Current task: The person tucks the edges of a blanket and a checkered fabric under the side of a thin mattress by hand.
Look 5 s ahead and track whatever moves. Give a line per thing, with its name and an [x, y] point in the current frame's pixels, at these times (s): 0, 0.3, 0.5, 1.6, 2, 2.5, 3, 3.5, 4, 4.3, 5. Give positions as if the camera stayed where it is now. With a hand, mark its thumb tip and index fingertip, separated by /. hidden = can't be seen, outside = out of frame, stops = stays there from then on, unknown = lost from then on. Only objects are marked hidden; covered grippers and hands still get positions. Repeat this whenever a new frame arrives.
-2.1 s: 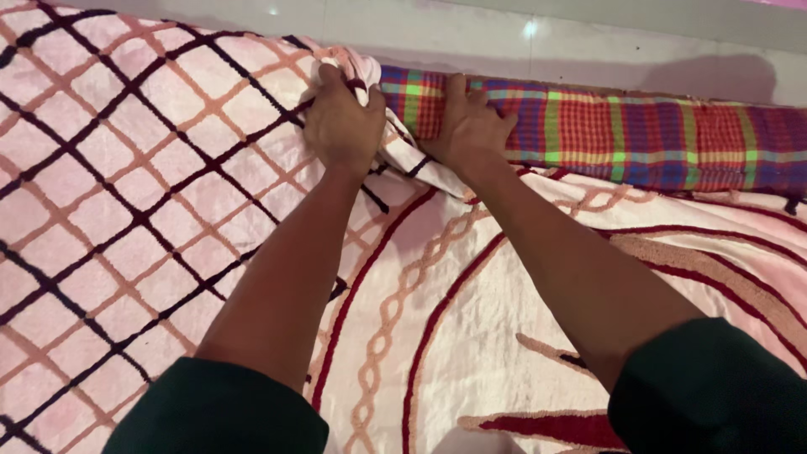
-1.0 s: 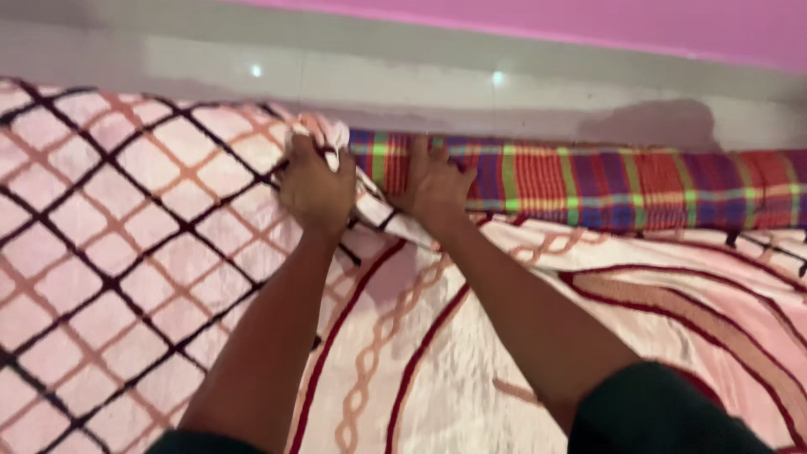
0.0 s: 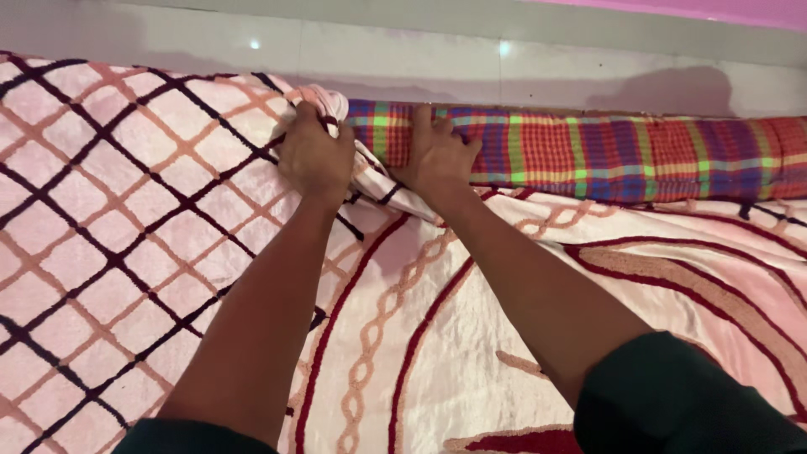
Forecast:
pink patterned blanket: [334, 290] [336, 286] [329, 277] [290, 209] [316, 201] [312, 207] [313, 192] [315, 190] [299, 198] [292, 182] [269, 158]
multicolored checkered fabric: [577, 154] [587, 150] [587, 149] [544, 114] [567, 107] [568, 120] [569, 118] [559, 117] [549, 115] [544, 107] [526, 108]
left hand: [344, 123]/[317, 115] [321, 153]/[302, 132] [307, 115]/[292, 90] [331, 123]/[316, 81] [329, 123]/[315, 81] [328, 120]/[312, 86] [331, 117]/[315, 86] [327, 116]/[313, 84] [315, 92]/[320, 93] [321, 95]/[325, 90] [278, 84]/[270, 76]
right hand: [388, 174]/[424, 112] [382, 174]/[426, 110] [385, 162]/[413, 111] [352, 115]/[370, 90] [350, 111]/[373, 88] [355, 119]/[374, 92] [356, 115]/[375, 91] [337, 98]/[352, 90] [340, 93]/[356, 96] stops

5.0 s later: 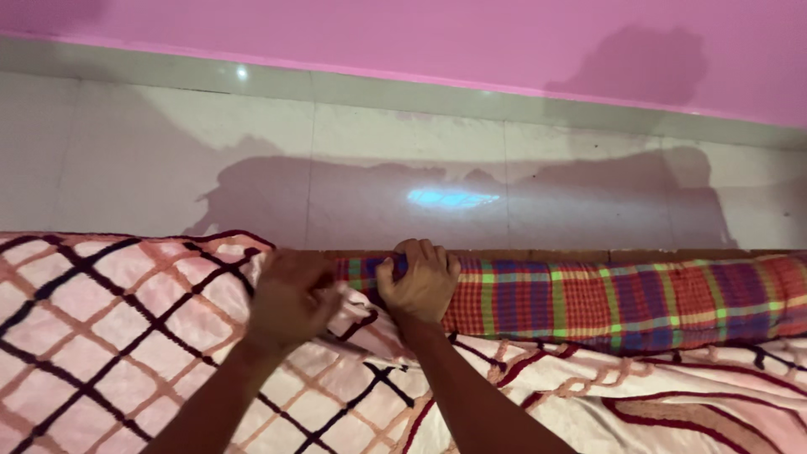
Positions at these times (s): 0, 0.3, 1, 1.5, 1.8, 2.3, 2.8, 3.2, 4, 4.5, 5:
pink patterned blanket: [340, 366] [323, 364] [300, 376] [311, 370] [316, 364] [304, 360] [288, 369] [277, 367] [304, 368] [302, 373] [293, 376]
multicolored checkered fabric: [580, 300] [568, 301] [547, 305] [549, 300] [555, 297] [542, 296] [519, 292] [513, 290] [532, 289] [527, 291] [522, 297]
left hand: [345, 283]/[335, 270] [318, 273]/[306, 256] [317, 273]/[304, 255] [319, 272]/[311, 248] [328, 295]/[327, 269] [314, 282]/[310, 258] [287, 274]/[276, 254] [291, 272]/[283, 251] [288, 272]/[280, 252] stops
right hand: [390, 258]/[401, 255] [391, 256]/[402, 252] [337, 291]/[341, 262] [341, 249]/[357, 256] [343, 250]/[359, 258] [339, 253]/[354, 257] [341, 247]/[355, 254] stops

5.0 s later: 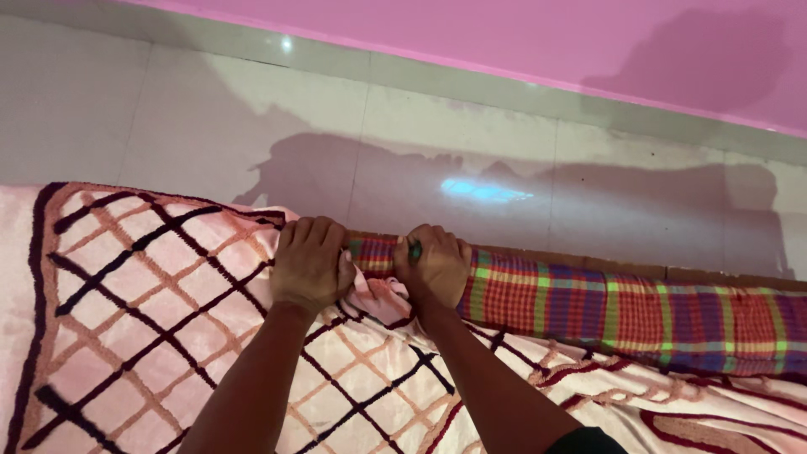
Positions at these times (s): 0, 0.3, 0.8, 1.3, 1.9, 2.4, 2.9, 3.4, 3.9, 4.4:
multicolored checkered fabric: [580, 306] [583, 303] [592, 305] [595, 316] [585, 310] [569, 305] [587, 309] [596, 314] [578, 306] [567, 306]
left hand: [348, 255]/[339, 238] [350, 254]/[339, 236] [349, 253]/[342, 236] [346, 255]/[339, 240] [347, 252]/[336, 233] [348, 256]/[337, 235] [354, 254]/[345, 236] [345, 266]/[330, 260] [339, 340]/[346, 301] [353, 327]/[344, 321]
right hand: [403, 238]/[413, 244] [401, 239]/[413, 246] [403, 243]/[416, 246] [360, 276]/[378, 268] [366, 271]/[375, 260] [356, 281]/[383, 226] [358, 287]/[383, 223] [356, 278]/[382, 219] [353, 282]/[386, 220] [350, 280]/[383, 222]

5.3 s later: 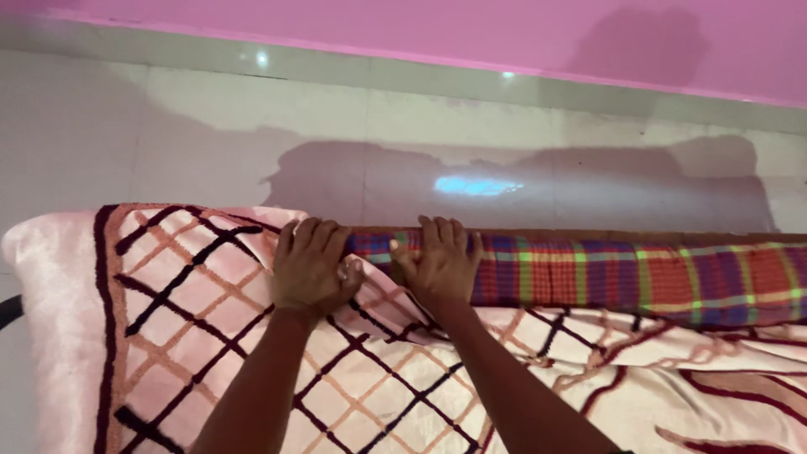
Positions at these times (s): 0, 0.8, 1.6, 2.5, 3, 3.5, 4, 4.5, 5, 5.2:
pink patterned blanket: [366, 353] [345, 357] [347, 360] [337, 352] [328, 365] [341, 379] [351, 380] [352, 379] [346, 377] [344, 379]
multicolored checkered fabric: [580, 274] [556, 273] [554, 273] [544, 273] [529, 276] [554, 282] [554, 282] [547, 280] stops
left hand: [356, 260]/[345, 229] [351, 255]/[344, 222] [316, 241]/[313, 212] [318, 251]/[307, 235] [318, 250]/[308, 231] [321, 245]/[293, 215] [295, 258]/[267, 253] [262, 272]/[259, 273] [255, 249]/[217, 257] [244, 251]/[235, 263]
right hand: [397, 245]/[426, 214] [387, 231]/[391, 226] [391, 231]/[394, 226] [386, 229]/[391, 225] [344, 273]/[365, 220] [346, 274]/[368, 217] [340, 276]/[368, 218] stops

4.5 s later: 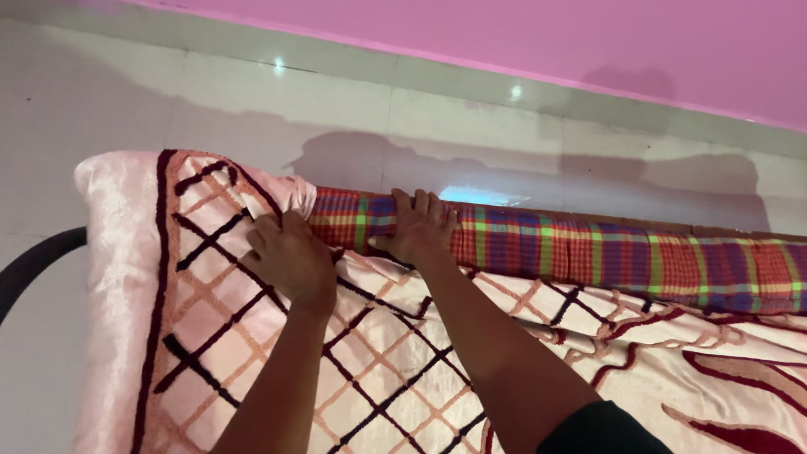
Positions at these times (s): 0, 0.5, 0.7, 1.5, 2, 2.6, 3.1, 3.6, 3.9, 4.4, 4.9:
pink patterned blanket: [378, 334] [374, 330] [372, 331] [357, 324] [343, 317] [325, 314] [315, 309] [310, 310] [311, 312] [320, 327] [325, 349]
multicolored checkered fabric: [565, 250] [564, 248] [561, 250] [549, 244] [525, 236] [504, 233] [506, 232] [499, 230] [492, 234] [505, 245] [492, 251]
left hand: [300, 228]/[298, 228] [297, 204]/[262, 208] [287, 205]/[278, 215] [289, 208]/[270, 200] [291, 207]/[271, 197] [291, 204]/[269, 196] [287, 199]/[270, 193] [284, 201]/[266, 193] [285, 202]/[268, 195] [295, 202]/[274, 206] [273, 249]/[259, 247]
right hand: [369, 246]/[397, 190] [370, 243]/[398, 189] [368, 243]/[396, 188] [366, 249]/[396, 194] [331, 219]/[328, 185] [317, 205]/[323, 184] [323, 208]/[326, 185] [321, 208]/[325, 187] [324, 210]/[328, 188] [320, 213]/[326, 192] [314, 222]/[325, 198]

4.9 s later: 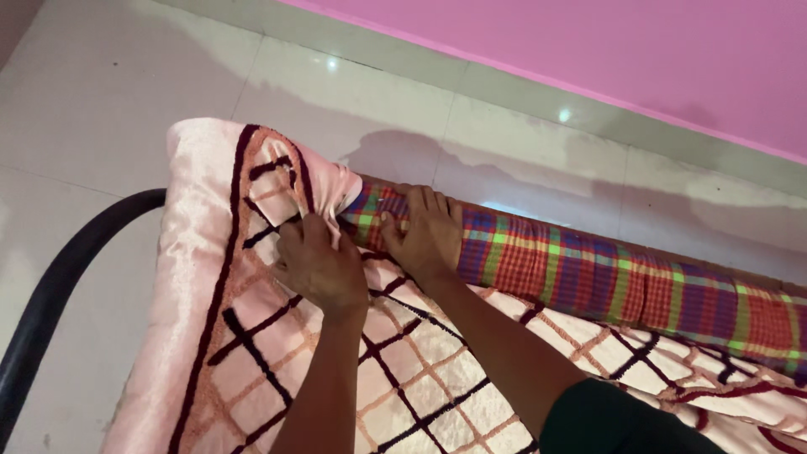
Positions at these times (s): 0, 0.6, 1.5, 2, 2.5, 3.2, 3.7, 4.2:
pink patterned blanket: [378, 347] [373, 332] [368, 325] [369, 321] [363, 316] [359, 314] [346, 312] [344, 311]
multicolored checkered fabric: [574, 275] [586, 273] [570, 262] [566, 260] [569, 257] [569, 252] [553, 252] [547, 255]
left hand: [340, 236]/[329, 232] [357, 182]/[320, 179] [307, 190]/[308, 195] [315, 195]/[309, 194] stops
right hand: [387, 215]/[401, 192] [388, 214]/[401, 189] [389, 211]/[402, 185] [370, 210]/[371, 184] [353, 210]/[370, 183] [351, 206]/[370, 179] stops

